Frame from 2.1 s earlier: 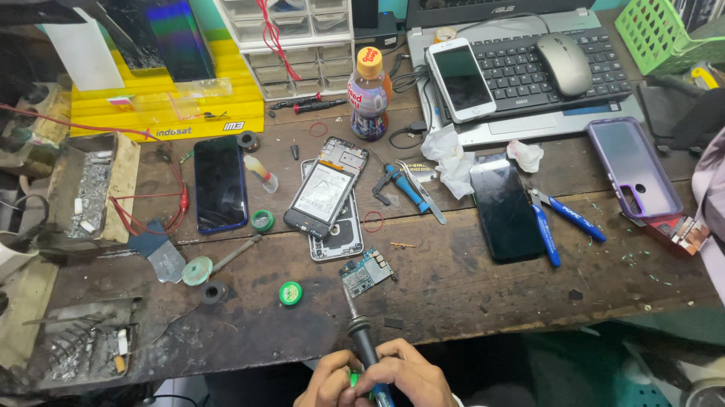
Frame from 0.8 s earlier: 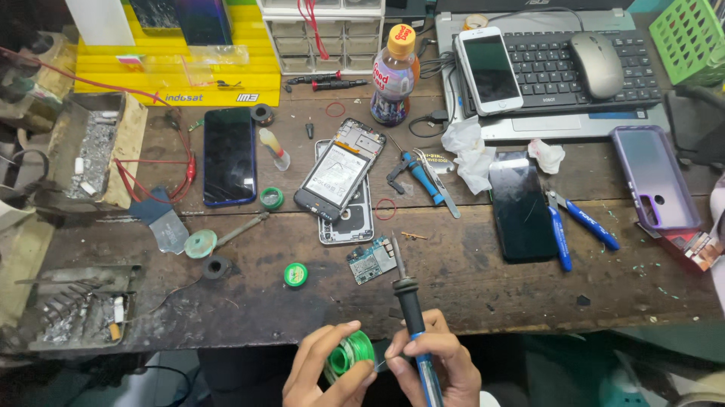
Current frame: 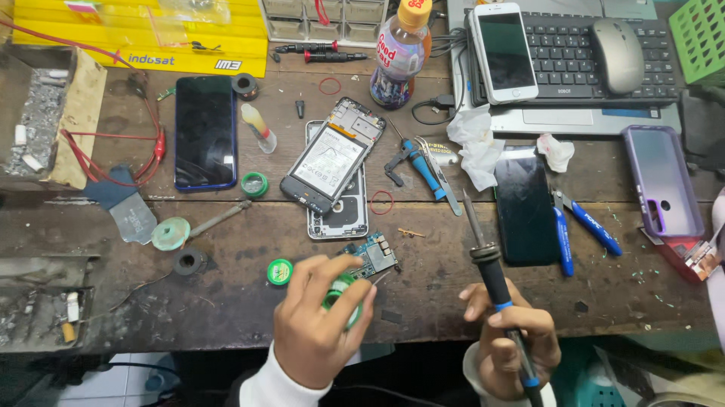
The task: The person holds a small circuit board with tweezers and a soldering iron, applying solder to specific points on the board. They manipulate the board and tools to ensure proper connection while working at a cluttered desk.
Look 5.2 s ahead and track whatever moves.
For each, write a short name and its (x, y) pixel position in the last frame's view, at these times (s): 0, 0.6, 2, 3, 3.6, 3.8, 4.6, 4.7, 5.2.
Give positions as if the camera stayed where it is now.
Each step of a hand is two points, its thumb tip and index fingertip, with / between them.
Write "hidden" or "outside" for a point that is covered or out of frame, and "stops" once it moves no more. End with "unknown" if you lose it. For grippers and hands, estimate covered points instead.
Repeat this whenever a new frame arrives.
blue-handled soldering iron: (494, 279) (447, 297) (435, 290) (438, 291) (441, 294) (444, 296) (463, 284) (457, 286) (453, 282)
green solder wire spool: (340, 298) (343, 259) (346, 257) (343, 260) (198, 301) (206, 297) (201, 302) stops
left hand: (369, 288)/(364, 290) (364, 248)/(369, 257) (366, 245)/(368, 255) (365, 247)/(368, 255) (228, 270)/(227, 276) (233, 270)/(231, 273) (371, 261)/(368, 249) (355, 252)/(364, 251) (344, 258)/(353, 263)
right hand: (501, 338)/(493, 327) (462, 331)/(462, 307) (449, 315)/(444, 302) (451, 316)/(446, 304) (459, 327)/(454, 309) (463, 327)/(458, 308) (491, 312)/(483, 291) (487, 310)/(476, 290) (483, 305)/(470, 286)

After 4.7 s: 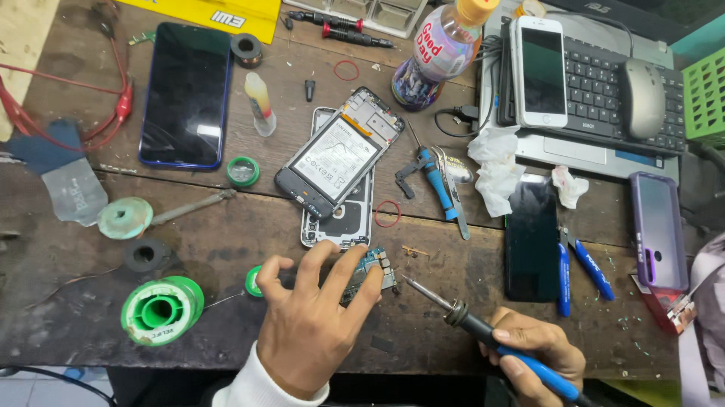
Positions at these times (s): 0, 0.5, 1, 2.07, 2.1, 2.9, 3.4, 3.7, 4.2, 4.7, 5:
left hand: (364, 270)/(376, 272) (349, 277)/(358, 283) (374, 286)/(355, 265) (365, 296)/(363, 256) stops
right hand: (509, 360)/(499, 335) (503, 352)/(491, 329) (501, 354)/(489, 331) (502, 361)/(488, 339) (500, 362)/(487, 339) (493, 362)/(480, 342) stops

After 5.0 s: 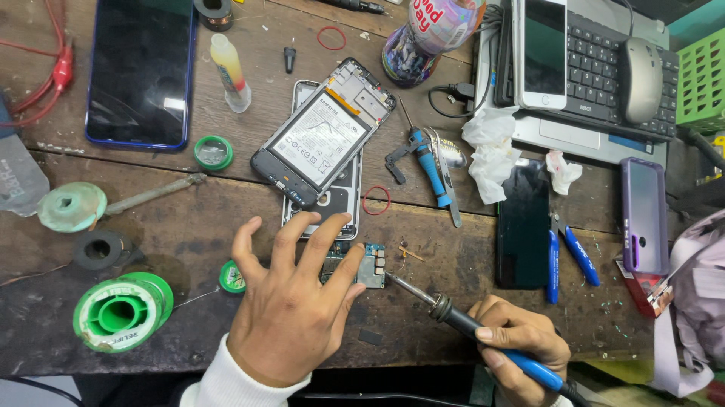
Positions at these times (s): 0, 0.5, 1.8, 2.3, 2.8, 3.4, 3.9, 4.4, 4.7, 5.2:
blue-handled soldering iron: (461, 322) (461, 321) (460, 321) (462, 323) (461, 319) (461, 322) (459, 321) (472, 308) (459, 332) (454, 339)
left hand: (356, 286)/(359, 250) (356, 287)/(357, 251) (355, 287)/(357, 250) (360, 284)/(354, 253) (365, 285)/(352, 253) (365, 284)/(352, 254) (367, 284)/(353, 253) (364, 273)/(354, 267) (358, 276)/(344, 281) (359, 274)/(345, 283)
right hand: (489, 354)/(478, 338) (489, 354)/(478, 336) (487, 356)/(478, 338) (487, 355)/(479, 338) (486, 354)/(477, 336) (487, 354)/(477, 337) (486, 354)/(477, 338) (491, 345)/(489, 326) (477, 372)/(485, 351) (476, 377)/(485, 351)

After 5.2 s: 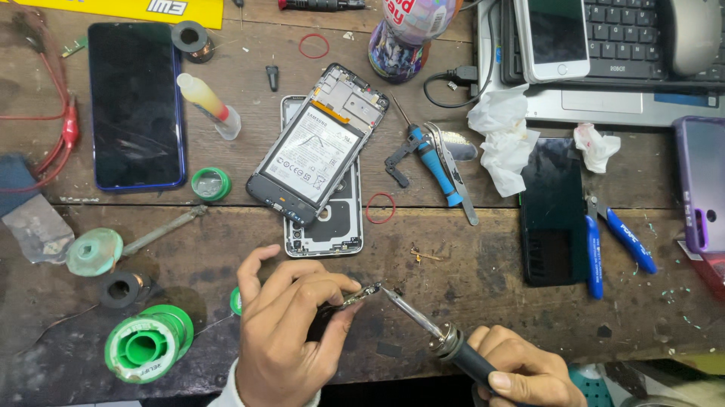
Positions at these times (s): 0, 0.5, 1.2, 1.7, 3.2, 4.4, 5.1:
blue-handled soldering iron: (464, 357) (464, 353) (493, 343) (487, 362) (495, 360) (458, 356) (461, 354)
left hand: (353, 296)/(337, 308) (351, 295)/(341, 304) (346, 300)/(350, 313) (361, 305)/(363, 330) (362, 311)/(361, 333) (366, 303)/(370, 325) (366, 302)/(371, 325)
right hand: (492, 397)/(496, 372) (488, 395)/(491, 372) (527, 390)/(525, 365) (519, 401)/(516, 382) (533, 401)/(527, 375) (472, 386)/(475, 376) (473, 383)/(477, 371)

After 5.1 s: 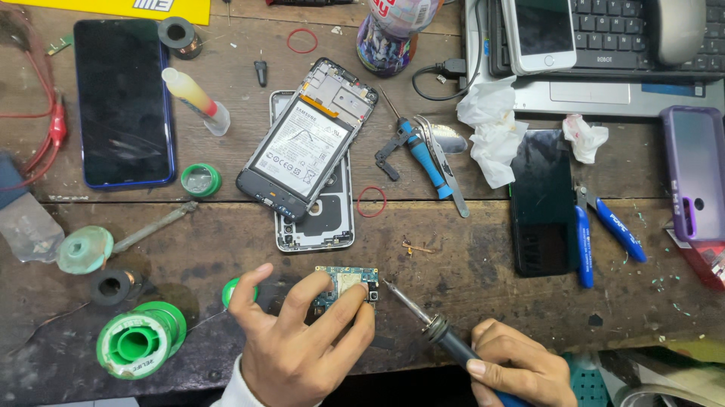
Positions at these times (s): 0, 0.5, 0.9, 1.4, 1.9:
blue-handled soldering iron: (452, 344) (447, 348) (448, 348) (449, 347) (484, 330)
left hand: (356, 293)/(361, 316) (358, 296)/(360, 318) (356, 296)/(360, 317) (358, 294)/(361, 318) (354, 307)/(353, 331)
right hand: (464, 372)/(467, 359) (461, 373)/(463, 366) (460, 373)/(463, 366) (461, 373)/(467, 366) (509, 371)/(509, 351)

